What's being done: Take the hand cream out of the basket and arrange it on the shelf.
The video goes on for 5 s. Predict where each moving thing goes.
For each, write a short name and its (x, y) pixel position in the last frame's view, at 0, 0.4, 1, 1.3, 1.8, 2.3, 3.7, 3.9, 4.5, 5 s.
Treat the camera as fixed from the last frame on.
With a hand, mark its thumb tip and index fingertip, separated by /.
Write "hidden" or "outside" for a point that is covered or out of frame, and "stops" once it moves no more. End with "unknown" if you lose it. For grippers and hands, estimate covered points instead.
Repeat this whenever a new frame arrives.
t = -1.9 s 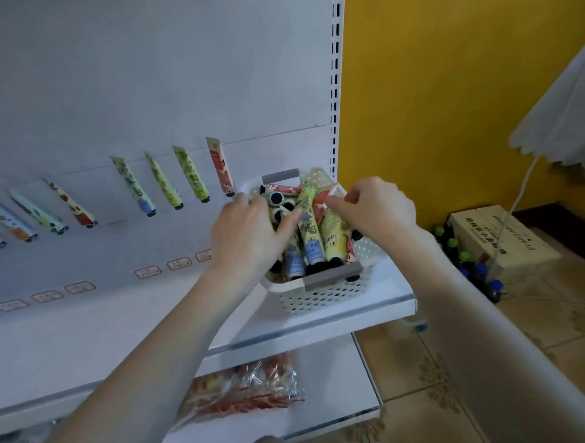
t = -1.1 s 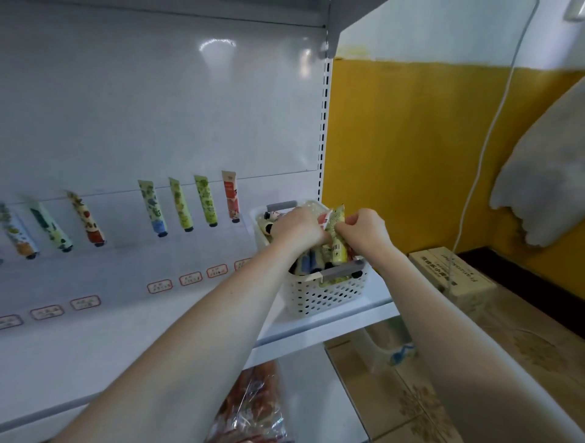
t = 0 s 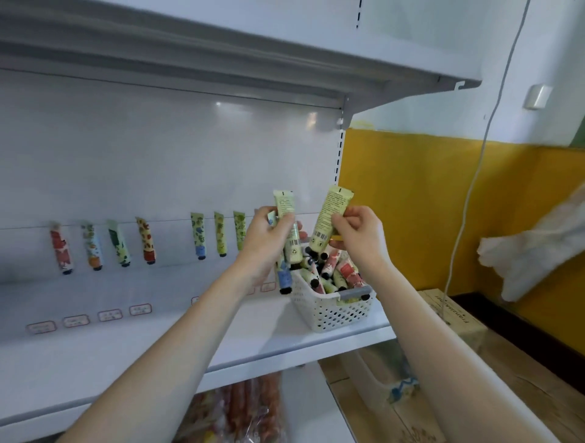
yellow-green hand cream tube: (328, 220) (261, 299) (159, 361) (203, 302) (236, 242) (215, 229) (212, 233) (213, 234) (200, 231) (200, 231)
green and blue hand cream tube: (289, 227) (209, 354) outside (108, 366) (151, 287) (140, 275) (151, 273) (149, 271) (148, 286) (178, 285)
green and blue hand cream tube: (281, 258) (175, 400) outside (91, 419) (142, 317) (135, 303) (147, 300) (144, 298) (131, 318) (135, 362)
left hand: (294, 212)/(294, 211) (249, 356)/(231, 332) (114, 442)/(104, 409) (148, 336)/(128, 340) (166, 275)/(159, 270) (153, 265)/(147, 261) (165, 264)/(157, 261) (163, 262)/(155, 259) (170, 277)/(155, 267) (174, 316)/(169, 302)
right hand: (334, 212)/(339, 211) (260, 298)/(262, 312) (144, 361)/(141, 356) (201, 301)/(206, 302) (235, 240)/(239, 241) (216, 228)/(219, 230) (221, 235)/(218, 241) (213, 235)/(218, 242) (160, 252)/(160, 257) (196, 260)/(196, 261)

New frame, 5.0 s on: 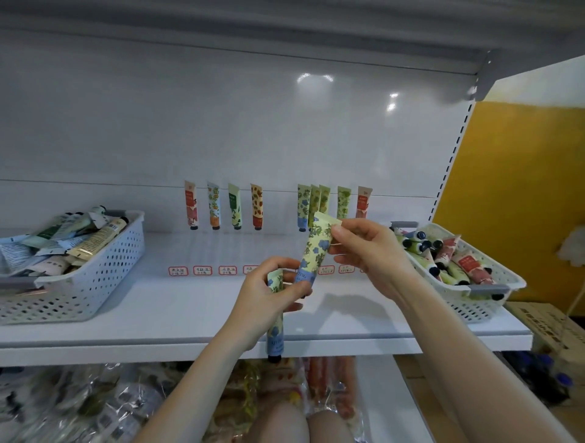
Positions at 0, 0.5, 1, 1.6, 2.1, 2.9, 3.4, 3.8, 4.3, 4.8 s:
green and blue hand cream tube: (315, 250) (332, 208) (301, 206) stops
green and blue hand cream tube: (275, 316) (251, 292) (244, 260) (250, 256) (253, 255) (259, 247) (272, 234) (312, 234) (293, 207) (294, 210)
left hand: (308, 280)/(305, 266) (268, 249)/(265, 248) (247, 232)/(246, 227) (254, 230)/(254, 226) (257, 230)/(258, 224) (265, 226)/(264, 220) (268, 212)/(269, 206) (292, 250)/(289, 239) (293, 291)/(278, 300) (294, 288)/(279, 297)
right hand: (330, 228)/(330, 230) (338, 201)/(342, 203) (300, 200)/(304, 210) (301, 202)/(303, 207) (302, 203)/(302, 208) (301, 202)/(302, 206) (291, 225)/(288, 228) (311, 243)/(311, 245) (302, 217)/(305, 229) (299, 222)/(304, 229)

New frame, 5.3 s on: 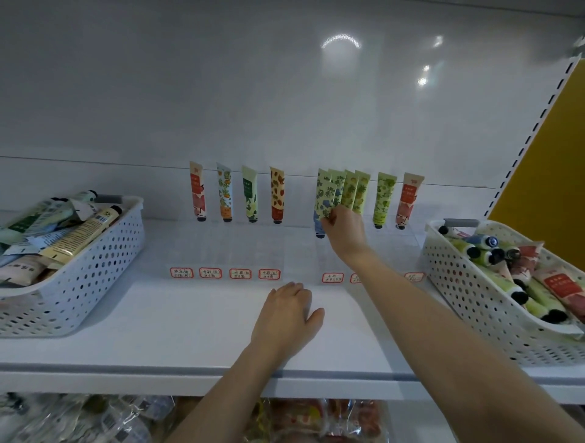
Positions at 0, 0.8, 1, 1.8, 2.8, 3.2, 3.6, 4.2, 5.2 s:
red and pink hand cream tube: (564, 290) (564, 290) (564, 290) (557, 290) (562, 289) (574, 274) (549, 233) (448, 192) (399, 203)
green leaf-patterned hand cream tube: hidden hidden hidden hidden hidden (494, 230) (416, 238) (362, 283) (348, 271)
green and blue hand cream tube: hidden hidden hidden hidden hidden (498, 237) (426, 259) (367, 299) (349, 287)
left hand: (322, 303)/(303, 312) (323, 303)/(316, 314) (373, 285)/(367, 287) (517, 241)/(481, 226) (499, 256)/(484, 241) (490, 215)/(482, 223) (385, 248)/(421, 257) (341, 295)/(351, 292) (326, 282)/(340, 279)
right hand: (330, 217)/(335, 225) (439, 198)/(437, 200) (538, 226)/(534, 230) (550, 284)/(571, 286) (561, 284)/outside (570, 263)/(576, 276) (545, 228)/(562, 223) (449, 189)/(458, 187) (405, 197)/(404, 204)

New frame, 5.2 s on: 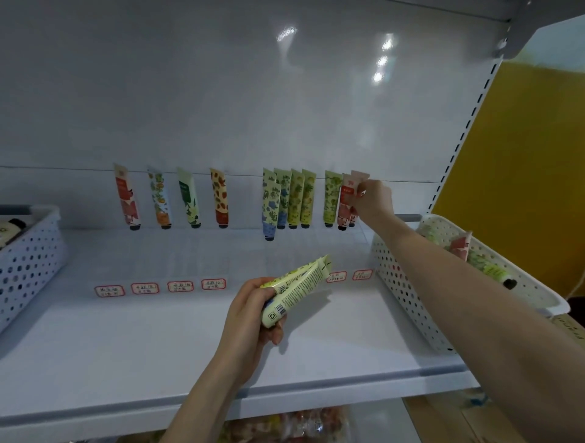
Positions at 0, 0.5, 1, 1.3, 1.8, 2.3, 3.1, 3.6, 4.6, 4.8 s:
green leaf-patterned hand cream tube: (292, 277) (294, 273) (294, 270) (293, 270) (292, 268) (280, 273) (299, 323) (332, 248) (321, 194) (321, 194)
green and blue hand cream tube: (294, 293) (295, 290) (295, 288) (294, 288) (294, 282) (294, 278) (277, 340) (259, 281) (259, 273) (259, 274)
left hand: (270, 290)/(284, 286) (272, 287)/(286, 282) (272, 285)/(285, 281) (272, 285)/(286, 280) (273, 278)/(286, 274) (273, 277)/(269, 263) (282, 298)/(303, 308) (262, 280)/(268, 275) (259, 266)/(266, 262) (258, 266)/(264, 260)
right hand: (352, 195)/(352, 202) (351, 190)/(350, 194) (353, 193)/(349, 200) (354, 195)/(351, 202) (353, 195)/(354, 199) (326, 218)/(322, 245) (296, 277)/(293, 278) (344, 219)/(341, 226) (328, 176)/(335, 183) (327, 178)/(334, 184)

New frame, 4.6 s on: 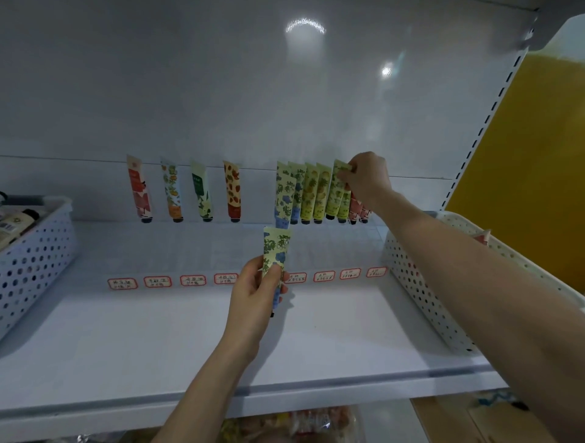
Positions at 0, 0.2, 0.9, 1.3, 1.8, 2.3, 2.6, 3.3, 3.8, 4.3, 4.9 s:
green and blue hand cream tube: (274, 269) (274, 269) (276, 268) (276, 266) (290, 256) (318, 264) (338, 210) (299, 199) stops
left hand: (275, 261)/(281, 257) (274, 261)/(279, 255) (277, 260)/(281, 254) (279, 262)/(283, 257) (293, 267)/(292, 250) (305, 297)/(294, 273) (294, 320)/(281, 319) stops
right hand: (343, 171)/(350, 178) (342, 172)/(349, 179) (347, 177)/(347, 181) (342, 179)/(343, 180) (327, 182)/(327, 195) (326, 247)/(334, 256) (343, 198)/(342, 208) (305, 189)/(306, 202) (304, 190)/(309, 203) (306, 193)/(310, 203) (307, 201)/(308, 214)

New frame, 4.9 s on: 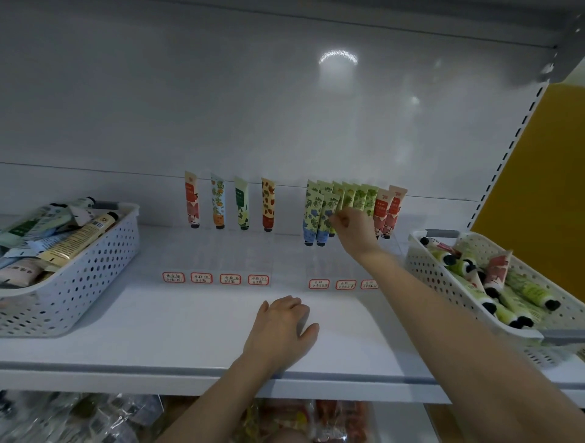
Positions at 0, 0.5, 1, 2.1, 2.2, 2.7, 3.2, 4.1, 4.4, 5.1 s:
red and pink hand cream tube: (496, 273) (496, 273) (496, 273) (507, 266) (512, 265) (512, 236) (454, 223) (406, 210) (391, 215) (386, 221)
pair of green hand cream tubes: hidden hidden hidden (476, 254) (477, 253) (448, 225) (342, 306) (319, 283) (311, 279) (310, 275)
left hand: (316, 319)/(305, 321) (343, 309)/(332, 314) (478, 258)/(453, 253) (454, 252)/(445, 244) (447, 249)/(442, 243) (442, 233)/(432, 224) (337, 314)/(332, 288) (302, 284)/(312, 288) (304, 287)/(315, 282) (311, 282)/(317, 275)
right hand: (333, 215)/(333, 227) (452, 215)/(447, 218) (553, 289)/(558, 300) (502, 260)/(519, 271) (505, 257)/(521, 271) (504, 238)/(509, 239) (443, 230)/(452, 225) (404, 212)/(406, 209) (392, 217)/(392, 221) (388, 220)/(387, 226)

